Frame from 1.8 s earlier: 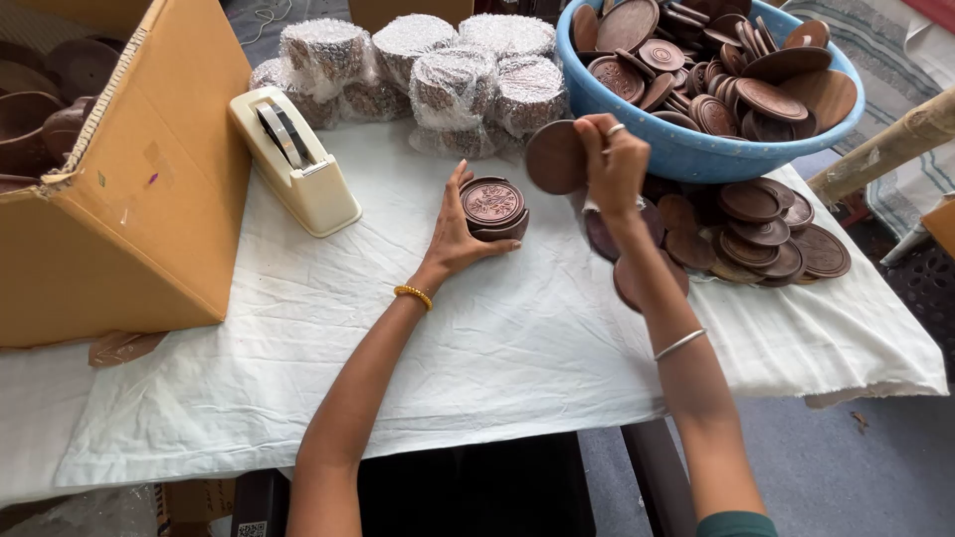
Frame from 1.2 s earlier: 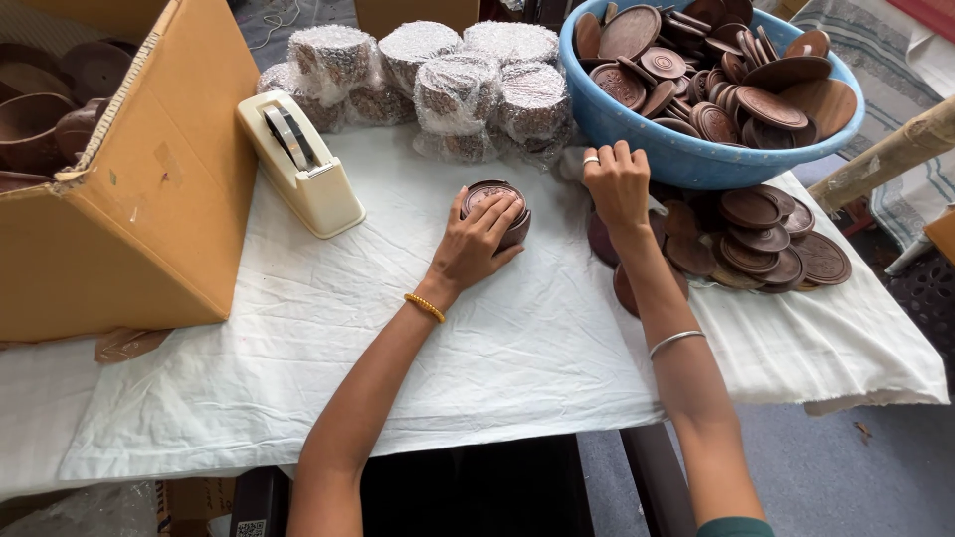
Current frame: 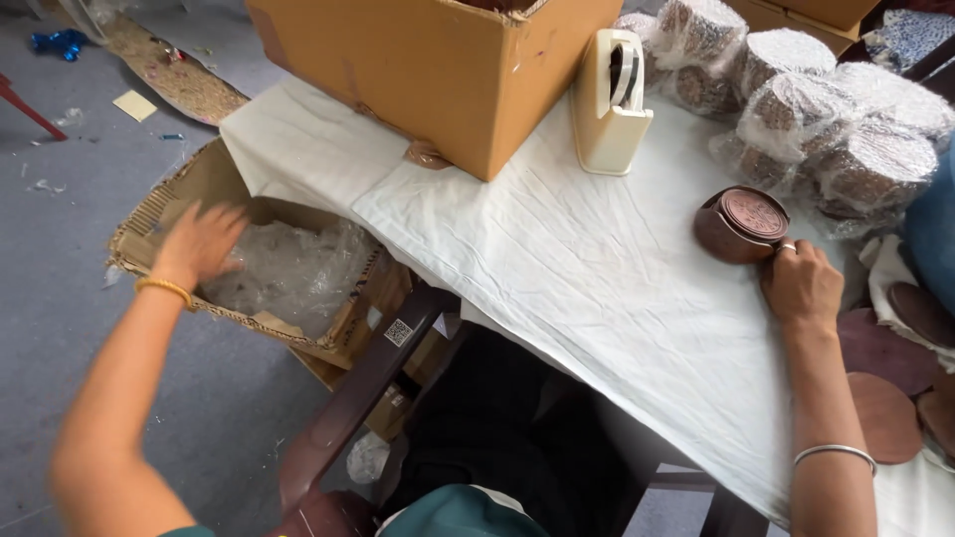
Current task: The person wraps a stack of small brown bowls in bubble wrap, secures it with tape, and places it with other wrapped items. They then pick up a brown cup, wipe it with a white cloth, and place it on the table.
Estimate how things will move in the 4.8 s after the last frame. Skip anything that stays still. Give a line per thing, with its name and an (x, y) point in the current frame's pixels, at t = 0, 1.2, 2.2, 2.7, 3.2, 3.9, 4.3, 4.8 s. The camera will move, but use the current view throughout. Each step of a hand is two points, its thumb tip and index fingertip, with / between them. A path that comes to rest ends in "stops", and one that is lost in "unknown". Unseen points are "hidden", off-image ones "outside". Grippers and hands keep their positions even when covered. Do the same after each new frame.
bubble wrap sheet: (276, 264) (236, 213) (370, 217) (263, 262) (113, 179) (19, 179) (342, 236) (771, 186)
bubble wrap sheet: (298, 272) (268, 230) (429, 226) (491, 224) (495, 220) (270, 143) hidden hidden
left hand: (243, 265)/(245, 214) (198, 169)/(205, 161) (394, 257)/(371, 155) (320, 223)/(347, 191) (96, 182)/(80, 145) (49, 228)/outside (320, 277)/(282, 157) (411, 191)/(388, 158)
right hand: (775, 256)/(784, 250) (837, 232)/(844, 231) (473, 196)/(462, 172) (568, 142)/(581, 113) (563, 140)/(571, 104) (344, 279)/(313, 191) (418, 251)/(388, 211) (782, 187)/(862, 125)

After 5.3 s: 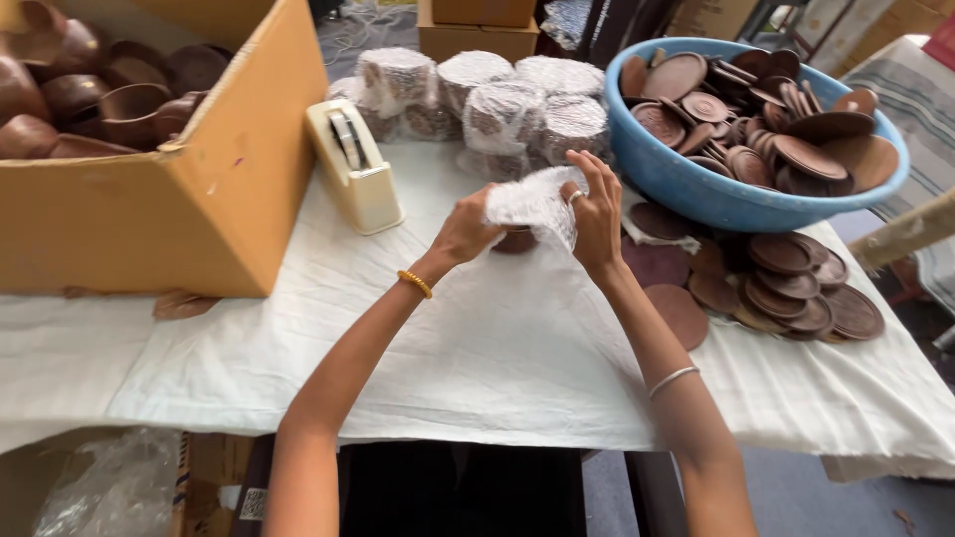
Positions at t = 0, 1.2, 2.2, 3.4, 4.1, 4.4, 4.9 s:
bubble wrap sheet: (540, 216) (550, 295) (552, 267) (528, 267) (524, 262) (528, 248) (529, 272)
left hand: (515, 234)/(509, 191) (520, 254)/(505, 209) (471, 195)/(472, 208) (523, 242)/(495, 220) (462, 228)/(471, 220) (439, 218)/(447, 202) (464, 238)/(479, 206)
right hand: (564, 196)/(566, 191) (505, 262)/(514, 216) (546, 220)/(570, 171) (542, 216)/(543, 211) (571, 206)/(545, 187) (634, 172)/(610, 190) (587, 201)/(615, 215)

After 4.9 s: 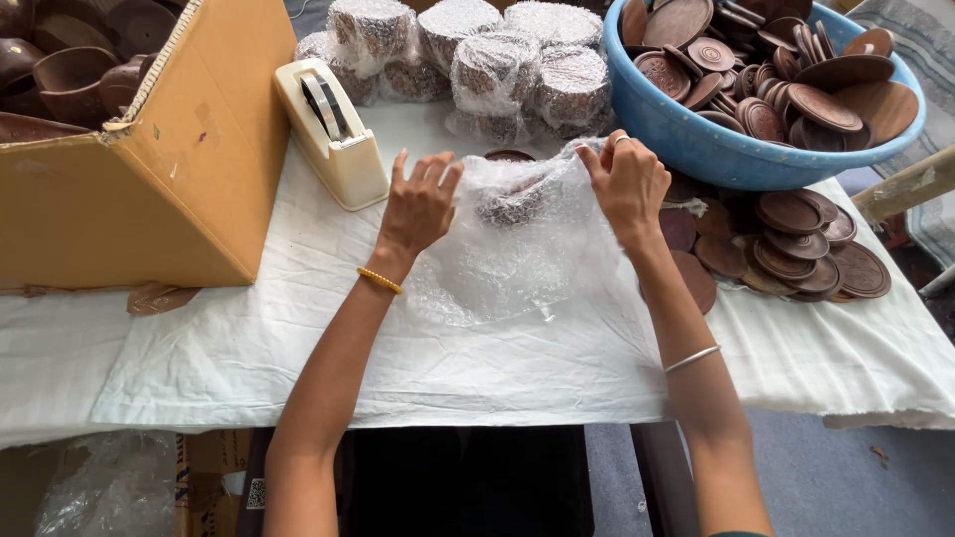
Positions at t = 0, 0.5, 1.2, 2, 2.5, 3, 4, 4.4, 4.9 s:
bubble wrap sheet: (515, 231) (509, 209) (521, 233) (525, 263) (519, 251) (522, 246) (559, 253) (606, 86) (547, 132)
left hand: (442, 197)/(457, 160) (401, 152)/(411, 163) (435, 177)/(445, 167) (470, 180)/(473, 161) (403, 146)/(409, 139) (413, 166)/(416, 160) (493, 173)/(513, 162) (569, 34)/(596, 30) (460, 60)/(486, 71)
right hand: (576, 150)/(608, 164) (631, 124)/(612, 137) (495, 211)/(499, 184) (500, 197)/(530, 179) (512, 214)/(545, 174) (556, 154)/(552, 170) (557, 233)/(562, 195) (637, 127)/(651, 127) (514, 199)/(526, 164)

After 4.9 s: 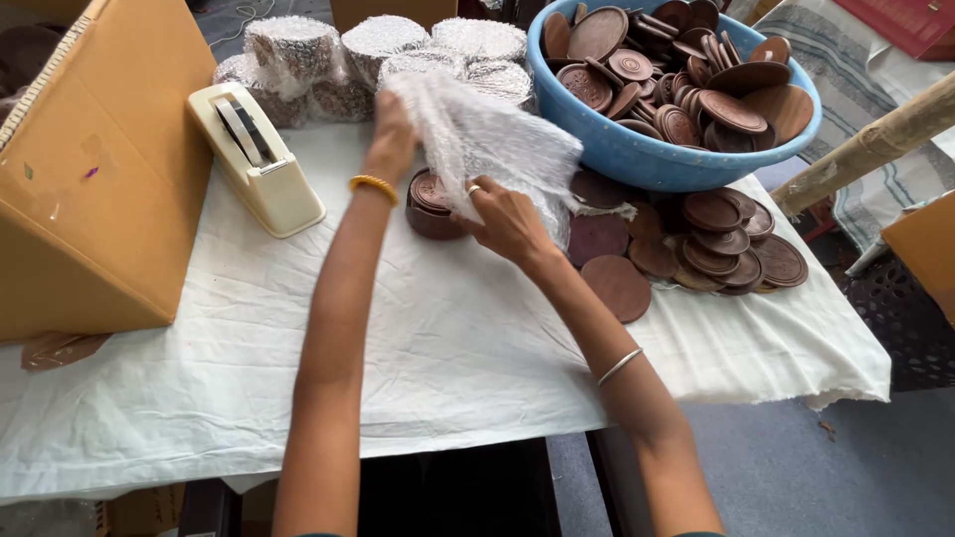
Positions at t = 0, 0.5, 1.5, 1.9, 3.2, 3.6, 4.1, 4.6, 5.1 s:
bubble wrap sheet: (492, 149) (450, 167) (446, 195) (448, 201) (528, 207) (515, 202) (443, 207) (451, 215) (449, 215)
left hand: (401, 81)/(429, 90) (347, 145)/(360, 142) (354, 225)/(397, 192) (338, 156)/(376, 180) (509, 252)/(495, 242) (488, 224)/(484, 216) (384, 185)/(372, 181) (375, 187)/(355, 184) (434, 193)/(434, 175)
right hand: (462, 217)/(471, 183) (458, 202)/(469, 180) (475, 252)/(473, 182) (492, 184)/(512, 145) (505, 195)/(505, 173) (506, 188)/(503, 170) (516, 217)/(490, 162) (445, 228)/(441, 195) (450, 264)/(452, 184)

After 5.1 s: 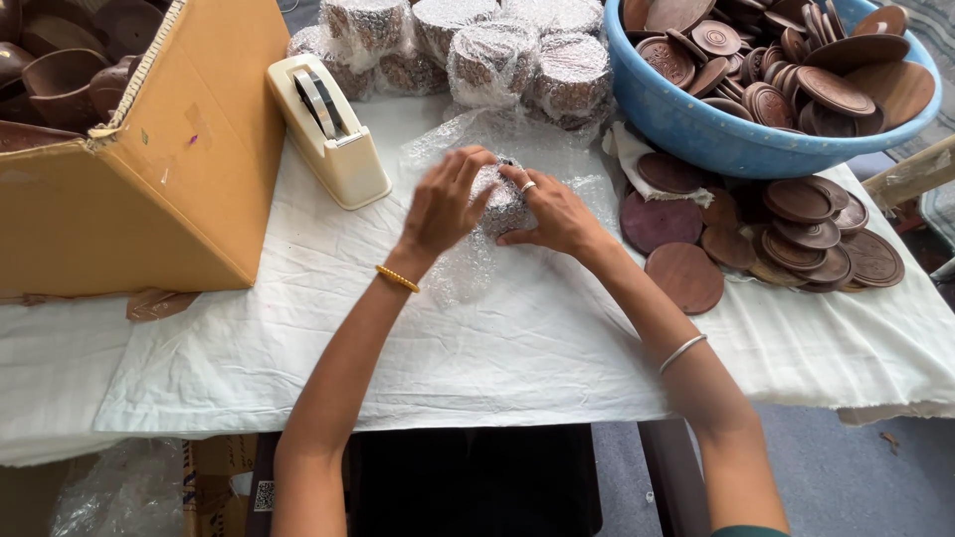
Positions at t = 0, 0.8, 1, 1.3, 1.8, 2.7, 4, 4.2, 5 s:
left hand: (485, 175)/(488, 156) (489, 251)/(466, 160) (480, 262)/(466, 171) (491, 229)/(469, 158) (496, 228)/(489, 176) (483, 254)/(475, 175) (495, 202)/(451, 157) (502, 201)/(468, 156) (492, 200)/(497, 181)
right hand: (498, 248)/(504, 165) (507, 235)/(525, 160) (517, 253)/(526, 179) (524, 261)/(528, 161) (507, 226)/(512, 161) (519, 249)/(524, 164) (516, 214)/(558, 170) (507, 208)/(541, 181) (516, 187)/(515, 179)

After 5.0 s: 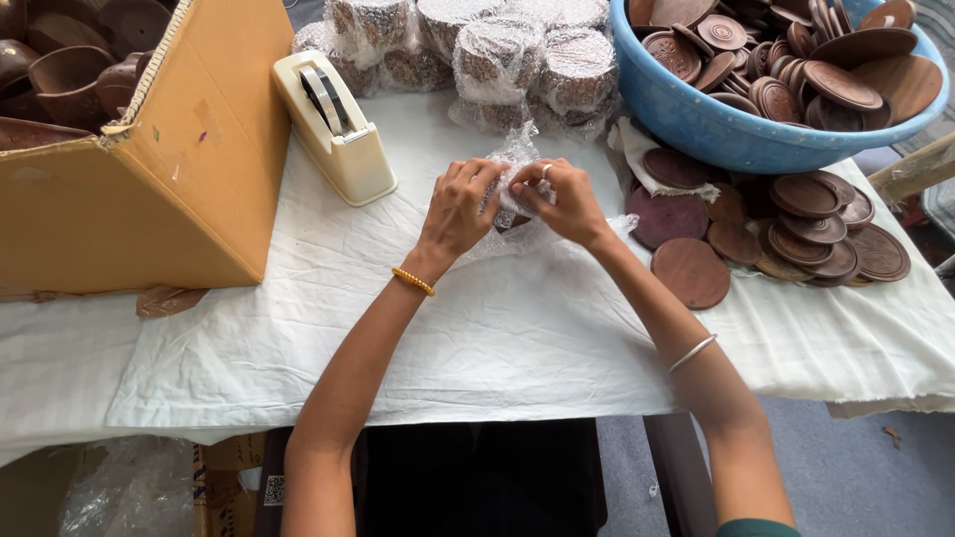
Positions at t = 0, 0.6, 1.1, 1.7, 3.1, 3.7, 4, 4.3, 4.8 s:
stack of brown wooden coasters in a round holder: (510, 200) (517, 197) (516, 196) (512, 195) (511, 201) (520, 183) stops
bubble wrap sheet: (513, 197) (520, 193) (519, 191) (516, 194) (549, 201) (548, 186) stops
strip of clear tape: hidden hidden hidden hidden hidden (350, 109) (352, 109) (347, 79) (370, 134)
left hand: (496, 197)/(502, 177) (504, 194)/(509, 174) (505, 193)/(516, 173) (506, 188)/(500, 156) (521, 207)/(498, 163) (535, 206)/(515, 159) stops
right hand: (521, 184)/(520, 176) (523, 152)/(556, 136) (519, 156)/(520, 148) (526, 185)/(515, 169) (437, 146)/(442, 114) (351, 102)/(364, 125) (353, 112)/(364, 122) (354, 75)/(365, 93) (378, 145)/(388, 157)

